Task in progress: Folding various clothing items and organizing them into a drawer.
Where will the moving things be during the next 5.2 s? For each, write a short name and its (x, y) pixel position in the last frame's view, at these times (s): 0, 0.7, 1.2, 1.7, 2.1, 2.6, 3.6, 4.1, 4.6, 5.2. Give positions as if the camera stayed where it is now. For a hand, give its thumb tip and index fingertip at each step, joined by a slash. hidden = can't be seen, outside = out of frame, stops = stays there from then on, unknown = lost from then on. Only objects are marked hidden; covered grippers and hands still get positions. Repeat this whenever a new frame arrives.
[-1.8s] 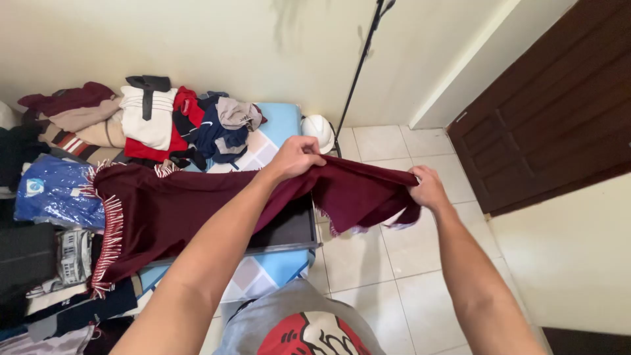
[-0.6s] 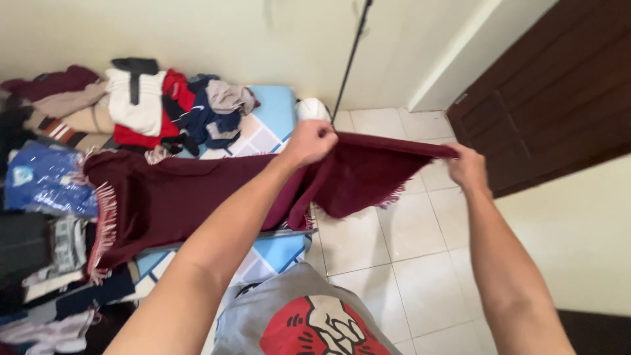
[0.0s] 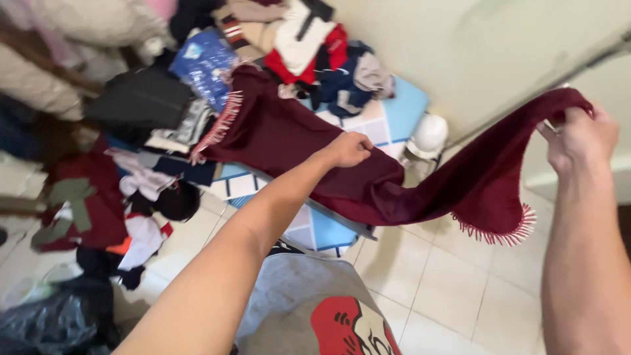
maroon fringed shawl: (360, 182) (257, 116) (274, 122) (264, 119) (273, 119) (298, 138) (321, 122) (329, 118) (345, 107) (372, 99)
left hand: (368, 153)/(370, 150) (187, 115)/(188, 113) (206, 151)/(198, 154) (213, 122)/(213, 130) (216, 125)/(214, 127) (242, 125)/(239, 124) (253, 65)/(252, 64) (300, 67)/(297, 69) (338, 74)/(343, 57) (391, 63)/(391, 55)
right hand: (561, 104)/(570, 92) (260, 93)/(256, 84) (229, 130)/(231, 118) (213, 139)/(216, 119) (222, 142)/(232, 121) (313, 184)/(317, 178) (419, 191)/(416, 185) (394, 157)/(402, 152) (394, 101)/(399, 94) (406, 33)/(417, 44)

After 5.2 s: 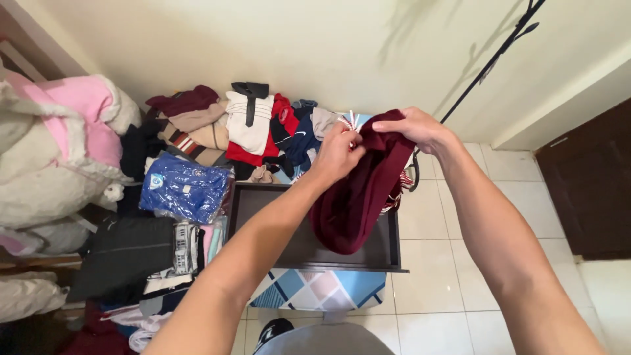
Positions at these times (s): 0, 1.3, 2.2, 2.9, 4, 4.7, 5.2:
maroon fringed shawl: (365, 187) (299, 175) (290, 222) (284, 230) (307, 143) (313, 223) (314, 217)
left hand: (363, 148)/(360, 141) (113, 126)/(107, 124) (98, 162)/(70, 166) (100, 182)/(88, 181) (124, 140)/(119, 132) (188, 264)/(185, 262) (256, 243)/(250, 229)
right hand: (371, 129)/(383, 131) (521, 152)/(513, 135) (502, 222)/(491, 208) (494, 231)/(487, 232) (538, 142)/(531, 140) (440, 292)/(440, 285) (383, 254)/(386, 244)

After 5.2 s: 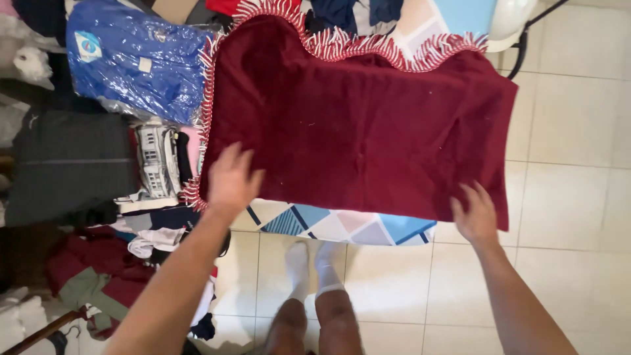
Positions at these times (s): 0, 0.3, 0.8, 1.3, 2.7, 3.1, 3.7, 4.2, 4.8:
maroon fringed shawl: (355, 133) (355, 133) (350, 132) (345, 139) (326, 140) (337, 136) (358, 143) (348, 141) (349, 143)
left hand: (260, 171)/(250, 150) (335, 146)/(327, 119) (332, 127)/(329, 98) (328, 124)/(328, 94) (296, 111)/(279, 82) (286, 104)/(268, 84) (337, 125)/(335, 116) (403, 128)/(414, 103) (435, 148)/(437, 122)
right hand: (455, 199)/(463, 184) (382, 148)/(390, 118) (361, 129)/(369, 103) (358, 127)/(366, 101) (335, 119)/(335, 91) (368, 117)/(363, 101) (421, 120)/(425, 102) (428, 127)/(440, 101) (456, 141)/(454, 130)

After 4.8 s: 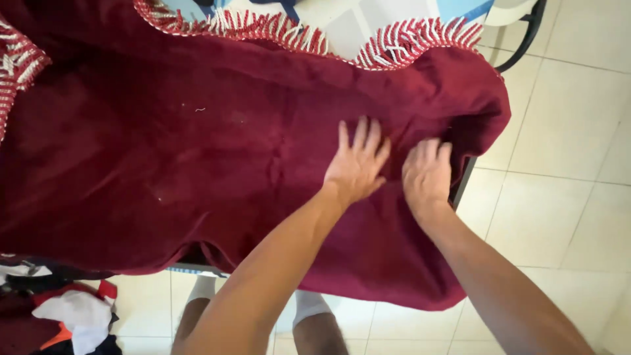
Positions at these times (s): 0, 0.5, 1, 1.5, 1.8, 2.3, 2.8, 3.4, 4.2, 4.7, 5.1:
maroon fringed shawl: (261, 158) (263, 152) (249, 160) (251, 153) (254, 156) (247, 155) (239, 138) (244, 116) (244, 103) (264, 109) (284, 110)
left hand: (381, 181)/(389, 140) (369, 223)/(377, 191) (210, 269)/(208, 237) (84, 254)/(116, 234) (71, 278)/(70, 227) (21, 234)/(46, 215) outside/(27, 174) (128, 132)/(121, 120) (139, 100)/(80, 64) (134, 108)/(103, 68) (257, 162)/(259, 122)
right hand: (416, 166)/(417, 147) (403, 214)/(402, 195) (378, 294)/(352, 265) (437, 304)/(433, 281) (443, 299)/(442, 283) (454, 286)/(452, 277) (484, 245)/(475, 239) (363, 171)/(358, 149) (358, 146)/(391, 118) (387, 163)/(401, 136) (368, 169)/(382, 140)

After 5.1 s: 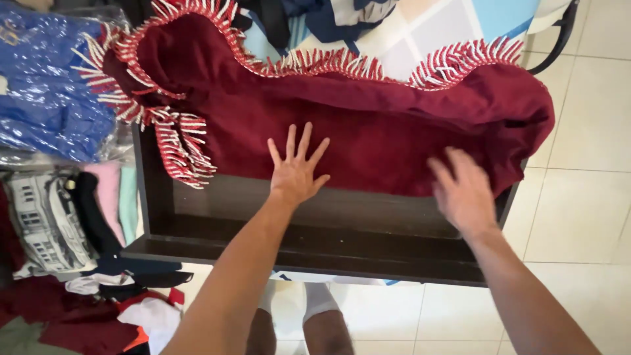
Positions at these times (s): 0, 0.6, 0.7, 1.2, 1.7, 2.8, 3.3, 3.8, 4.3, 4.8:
maroon fringed shawl: (350, 128) (343, 140) (338, 141) (332, 140) (331, 152) (342, 147) (333, 162) (335, 176) stops
left hand: (327, 175)/(326, 140) (312, 209)/(306, 182) (303, 212)/(299, 185) (224, 193)/(226, 186) (212, 211)/(218, 209) (248, 114)/(263, 59) (225, 92)/(229, 67) (219, 146)/(240, 124) (274, 179)/(258, 139) (303, 143)/(306, 129)
right hand: (430, 174)/(441, 148) (408, 213)/(416, 186) (410, 220)/(415, 193) (425, 209)/(423, 200) (423, 237)/(417, 219) (444, 133)/(434, 82) (478, 125)/(471, 109) (475, 166)/(476, 166) (423, 178)/(434, 146) (374, 159)/(375, 147)

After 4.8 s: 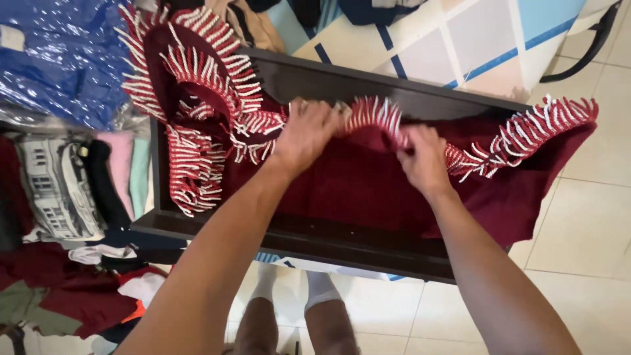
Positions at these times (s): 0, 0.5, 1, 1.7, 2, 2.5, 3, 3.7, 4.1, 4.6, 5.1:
maroon fringed shawl: (355, 168) (353, 175) (355, 168) (302, 164) (310, 165) (335, 169) (337, 161) (387, 171) (375, 171) (369, 172) (346, 163)
left hand: (329, 132)/(334, 119) (308, 156)/(307, 150) (198, 117)/(226, 67) (159, 96)/(163, 92) (161, 141)/(161, 128) (232, 143)/(241, 115) (415, 159)/(412, 137) (560, 156)/(555, 155) (488, 204)/(499, 172) (320, 152)/(311, 126) (277, 136)/(270, 96)
right hand: (399, 156)/(402, 143) (399, 177)/(395, 169) (252, 136)/(274, 101) (235, 142)/(227, 135) (257, 157)/(248, 149) (359, 173)/(360, 149) (580, 135)/(576, 96) (578, 157)/(592, 149) (585, 181)/(588, 170) (479, 191)/(483, 151) (400, 193)/(406, 140)

